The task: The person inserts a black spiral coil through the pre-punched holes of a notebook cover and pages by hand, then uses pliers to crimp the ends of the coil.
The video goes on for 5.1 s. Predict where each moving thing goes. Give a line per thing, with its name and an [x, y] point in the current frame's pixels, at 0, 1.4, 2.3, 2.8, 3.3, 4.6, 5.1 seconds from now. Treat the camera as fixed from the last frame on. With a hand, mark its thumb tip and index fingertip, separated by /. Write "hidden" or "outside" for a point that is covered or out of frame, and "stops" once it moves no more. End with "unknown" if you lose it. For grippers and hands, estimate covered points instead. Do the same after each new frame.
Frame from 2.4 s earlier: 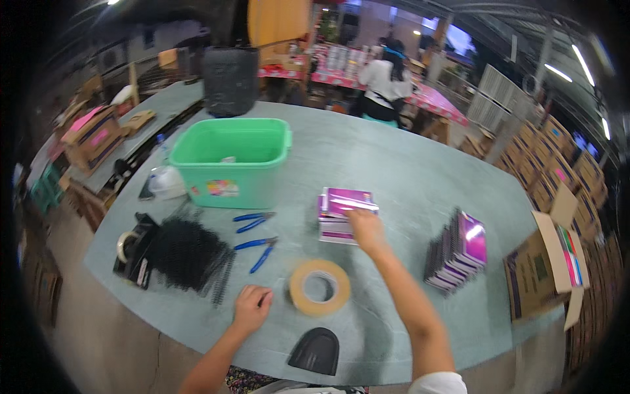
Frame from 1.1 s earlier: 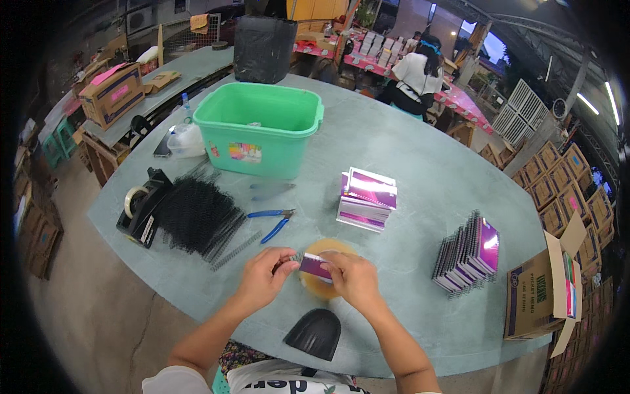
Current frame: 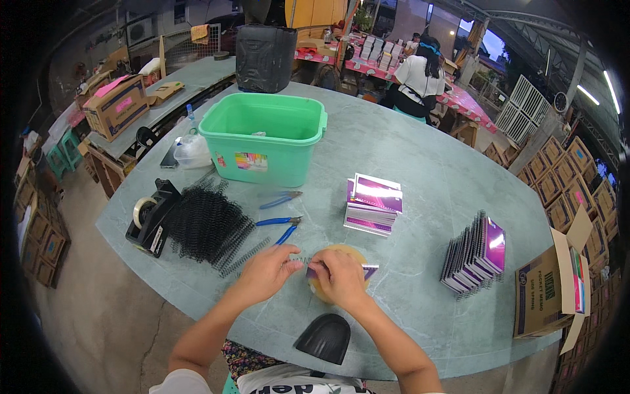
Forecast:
purple notebook: [341, 273] [344, 277] [342, 272] [345, 277] [355, 282] [339, 281] [350, 282]
black spiral coil: [281, 259] [300, 266] [324, 263] [344, 270] [355, 279] [311, 268] [350, 276]
black curved rubber pad: [324, 339] [324, 339] [304, 261] [318, 258] [334, 276] [334, 333] [336, 284]
left hand: [299, 265]/[295, 257] [307, 273]/[301, 263] [299, 263]/[302, 247] [324, 272]/[328, 254] [340, 282]/[339, 265] [334, 324]/[336, 309] [333, 280]/[338, 267]
right hand: [314, 270]/[315, 256] [323, 270]/[327, 261] [350, 282]/[347, 268] [348, 285]/[347, 270] [351, 286]/[350, 271] [358, 285]/[359, 275] [358, 283]/[358, 274]

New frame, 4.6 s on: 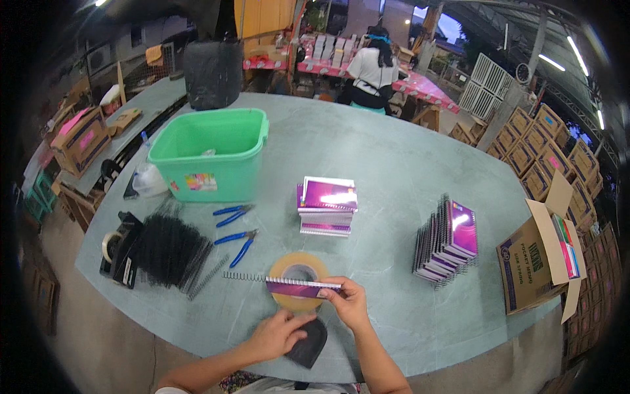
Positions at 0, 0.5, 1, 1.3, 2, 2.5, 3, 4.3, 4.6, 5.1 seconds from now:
purple notebook: [302, 289] [315, 289] [305, 293] [318, 293] [300, 283] [302, 288] [299, 284] [443, 208] [469, 229] [464, 224]
black spiral coil: [273, 280] [313, 282] [283, 288] [286, 286] [289, 270] [290, 285] [292, 278] [448, 221] [459, 224] [452, 218]
black curved rubber pad: [306, 341] [291, 295] [306, 341] [298, 342] [308, 347] [304, 347] [294, 344] stops
left hand: [304, 333]/[304, 317] [291, 290]/[291, 277] [313, 329]/[311, 317] [311, 296]/[307, 281] [310, 337]/[312, 322] [309, 334]/[314, 319] [326, 295]/[332, 277] [303, 270]/[304, 249] [297, 283]/[300, 269] [256, 290]/[257, 280]
right hand: [323, 291]/[322, 280] [323, 288]/[322, 279] [318, 296]/[319, 284] [323, 295]/[324, 283] [318, 290]/[317, 276] [311, 292]/[309, 278] [318, 290]/[316, 284] [446, 251]/[446, 229] [452, 250]/[464, 235] [453, 239]/[458, 226]

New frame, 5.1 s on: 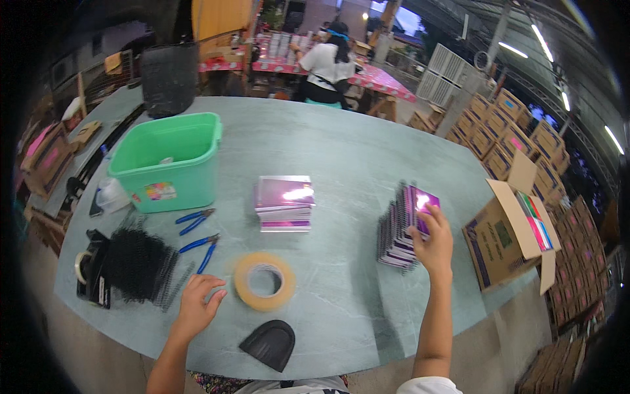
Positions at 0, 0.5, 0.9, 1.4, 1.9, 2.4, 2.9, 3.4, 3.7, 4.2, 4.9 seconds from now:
black curved rubber pad: [270, 345] [270, 345] [270, 345] [270, 345] [270, 345] [270, 345] [270, 345] [270, 345] [270, 345] [270, 345] [243, 320]
purple notebook: [285, 190] [287, 194] [290, 203] [267, 284] [267, 289] [267, 289] [265, 280] stops
black spiral coil: hidden hidden hidden hidden hidden [187, 294] [203, 299] [210, 308] [214, 310] [197, 291] [217, 269]
left hand: [225, 294]/[224, 284] [196, 313]/[193, 305] [233, 286]/[227, 267] [258, 294]/[251, 281] [264, 300]/[258, 289] [219, 285]/[215, 276] [222, 287]/[219, 279] [230, 286]/[227, 285] [226, 280]/[227, 285] [224, 284]/[220, 277] [235, 306]/[242, 291]
right hand: [414, 226]/[417, 213] [309, 212]/[298, 197] [324, 208]/[311, 194] [277, 293]/[276, 281] [274, 296]/[274, 287] [254, 289]/[249, 282] [252, 278]/[245, 270] [251, 279]/[243, 273] [251, 283]/[243, 275] [242, 281]/[237, 270] [280, 283]/[274, 270]

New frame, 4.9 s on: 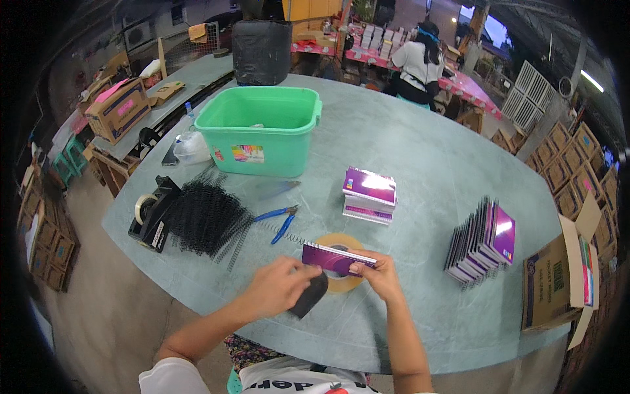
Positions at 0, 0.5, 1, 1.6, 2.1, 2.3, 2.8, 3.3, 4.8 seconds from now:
black curved rubber pad: [307, 293] [286, 250] [302, 252] [324, 270] [313, 319] [310, 317] [310, 317] [313, 318] [321, 295]
purple notebook: [338, 260] [340, 262] [344, 262] [344, 261] [336, 266] [338, 276] [338, 266] [337, 262] [338, 261]
black spiral coil: [290, 237] [317, 252] [324, 252] [306, 242] [294, 244] [293, 255] [293, 251] [295, 249] [329, 250]
left hand: [301, 278]/[314, 264] [274, 243]/[270, 223] [297, 254]/[301, 237] [313, 271]/[319, 252] [316, 310]/[311, 295] [326, 286]/[323, 275] [320, 266]/[320, 258] [317, 313]/[312, 297] [321, 279]/[332, 263]
right hand: [350, 265]/[347, 251] [348, 267]/[345, 253] [350, 268]/[347, 255] [349, 269]/[347, 253] [333, 263]/[336, 255] [334, 267]/[335, 258] [341, 269]/[340, 259] [334, 261]/[337, 251] [352, 269]/[351, 258]

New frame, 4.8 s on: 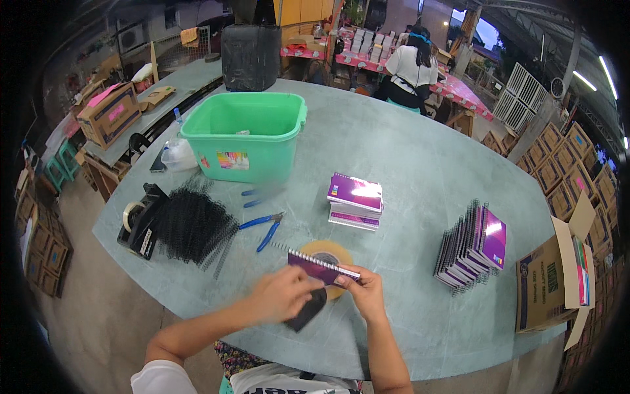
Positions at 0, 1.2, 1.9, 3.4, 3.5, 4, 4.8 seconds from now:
black curved rubber pad: [304, 306] [335, 328] stops
left hand: [305, 289]/[316, 274] [329, 278]/[333, 268] [313, 284]/[319, 264] [321, 277]/[320, 263] [331, 277]/[328, 263] [328, 278]/[329, 268] [333, 277]/[332, 263]

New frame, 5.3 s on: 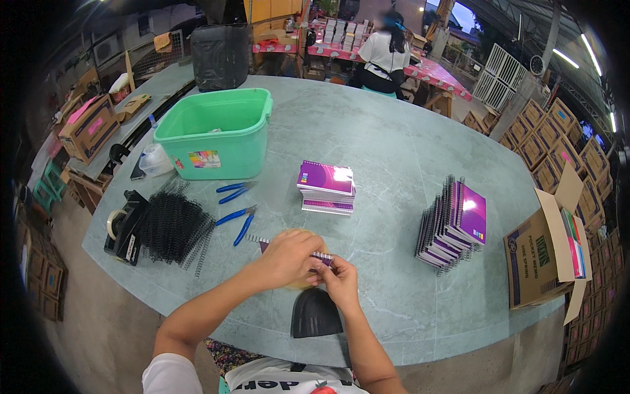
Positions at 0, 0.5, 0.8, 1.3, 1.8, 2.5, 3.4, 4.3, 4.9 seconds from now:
purple notebook: [296, 256] [297, 260] [304, 266] [438, 280] [413, 241] [472, 215] stops
black spiral coil: [290, 248] [295, 253] [291, 259] [458, 285] [438, 245] [459, 207] stops
purple notebook: [325, 177] [325, 177] [325, 177] [325, 177] [325, 177] [325, 177] [302, 259] stops
black spiral coil: hidden hidden hidden hidden hidden hidden hidden [235, 270] [251, 283]
left hand: [321, 265]/[322, 251] [328, 269]/[326, 260] [318, 271]/[320, 252] [331, 292]/[331, 244] [353, 296]/[373, 288] [304, 307]/[319, 296] [293, 266]/[293, 255] [251, 255]/[252, 247] [259, 246]/[265, 265]
right hand: [318, 262]/[312, 260] [322, 266]/[317, 260] [325, 266]/[323, 257] [477, 241]/[465, 249] [427, 235]/[436, 213] [404, 178]/[407, 161] [309, 263]/[314, 244] [290, 254]/[284, 242] [289, 257]/[277, 245]

